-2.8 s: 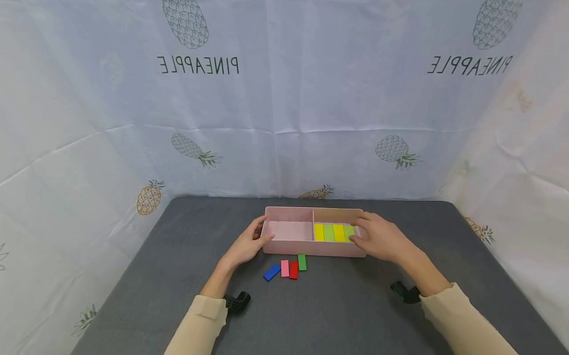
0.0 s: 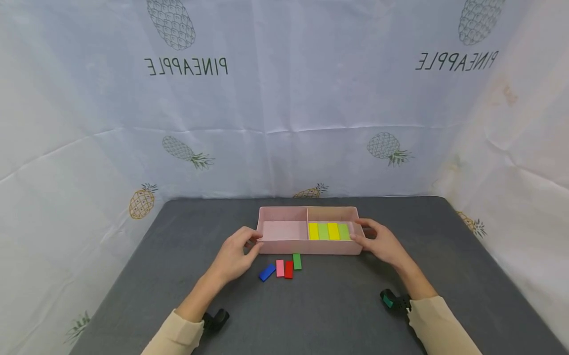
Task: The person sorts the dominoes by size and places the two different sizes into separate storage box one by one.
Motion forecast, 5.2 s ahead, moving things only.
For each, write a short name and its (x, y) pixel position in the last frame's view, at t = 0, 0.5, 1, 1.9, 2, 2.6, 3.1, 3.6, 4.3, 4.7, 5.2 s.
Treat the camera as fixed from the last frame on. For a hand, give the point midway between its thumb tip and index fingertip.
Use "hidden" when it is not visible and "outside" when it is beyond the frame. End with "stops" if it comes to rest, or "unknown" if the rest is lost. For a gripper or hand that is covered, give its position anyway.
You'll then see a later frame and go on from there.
blue domino: (268, 272) (268, 272) (268, 273) (265, 276) (265, 276) (268, 267) (275, 247) (283, 233) (290, 224) (294, 222) (296, 224)
left hand: (261, 244) (273, 260) (275, 279) (269, 282) (269, 282) (273, 271) (279, 251) (287, 238) (295, 227) (300, 227) (302, 230)

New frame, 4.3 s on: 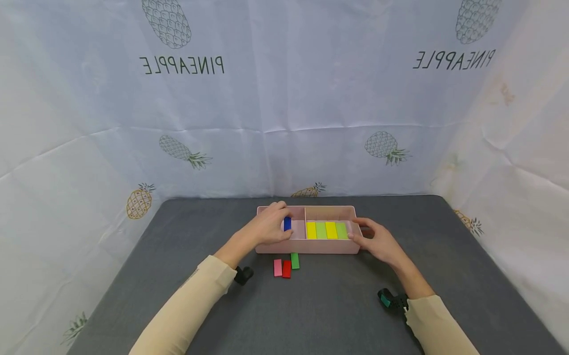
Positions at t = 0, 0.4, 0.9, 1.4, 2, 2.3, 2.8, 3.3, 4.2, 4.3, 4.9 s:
blue domino: (287, 224) (292, 222) (294, 224) (298, 227) stops
left hand: (293, 227) (297, 226) (299, 229) (303, 233) (300, 223) (294, 221) (288, 225) (287, 235) (290, 261) (291, 263) (282, 272)

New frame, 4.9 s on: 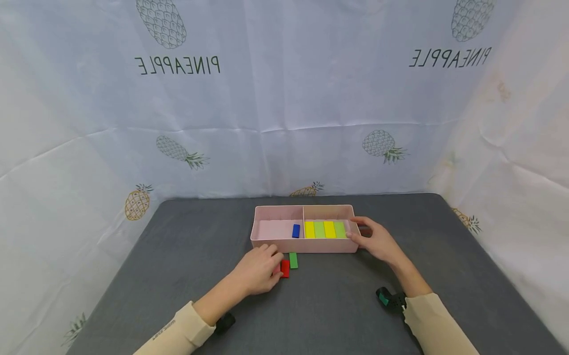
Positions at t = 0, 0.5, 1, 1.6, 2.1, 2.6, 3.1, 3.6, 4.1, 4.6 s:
pink domino: (276, 269) (274, 270) (272, 270) (275, 258) (276, 236) (279, 226) (279, 221) (283, 224) (288, 228) (289, 231)
left hand: (280, 271) (279, 271) (276, 273) (278, 261) (280, 241) (283, 229) (284, 223) (287, 227) (292, 232) (295, 228)

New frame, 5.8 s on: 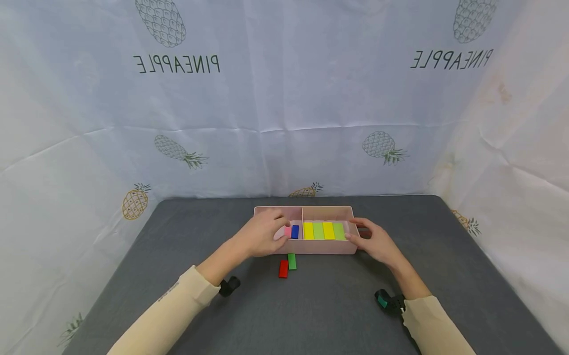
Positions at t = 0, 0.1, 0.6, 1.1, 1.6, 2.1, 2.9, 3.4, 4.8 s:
dark green domino: (292, 261) (292, 261) (292, 261) (292, 261) (292, 261) (294, 267) (295, 272) (298, 275) (288, 254)
left hand: (288, 235) (289, 237) (289, 248) (292, 264) (295, 275) (296, 278) (298, 281) (301, 278) (294, 256)

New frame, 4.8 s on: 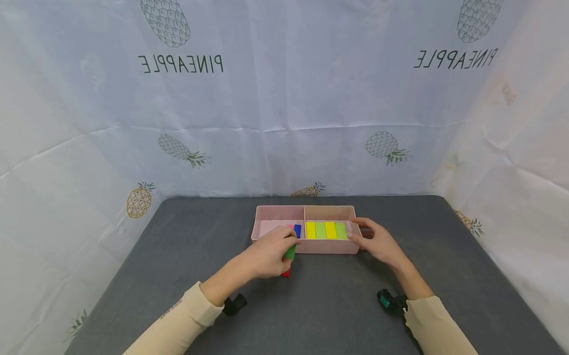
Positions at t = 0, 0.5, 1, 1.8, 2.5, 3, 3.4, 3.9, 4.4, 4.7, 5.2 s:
dark green domino: (290, 253) (285, 233) (281, 223) (281, 223) (284, 230) stops
left hand: (296, 255) (290, 237) (285, 226) (284, 228) (286, 233) (286, 226) (285, 224) (283, 231) (289, 246) (292, 259) (291, 274)

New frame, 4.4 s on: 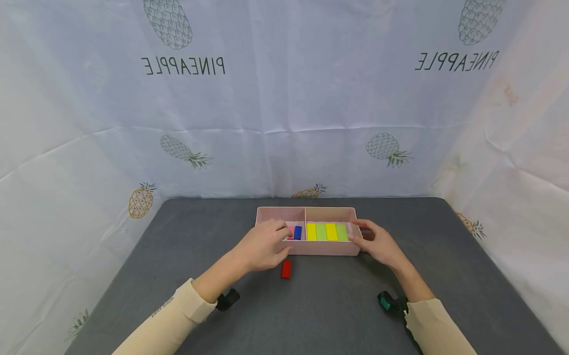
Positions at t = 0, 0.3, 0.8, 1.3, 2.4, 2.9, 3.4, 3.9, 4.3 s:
red domino: (286, 270) (286, 270) (286, 270) (287, 271) (279, 273) (272, 266) (271, 252) (273, 240) (271, 230)
left hand: (290, 247) (292, 260) (291, 275) (289, 275) (283, 279) (275, 272) (274, 257) (276, 246) (275, 234)

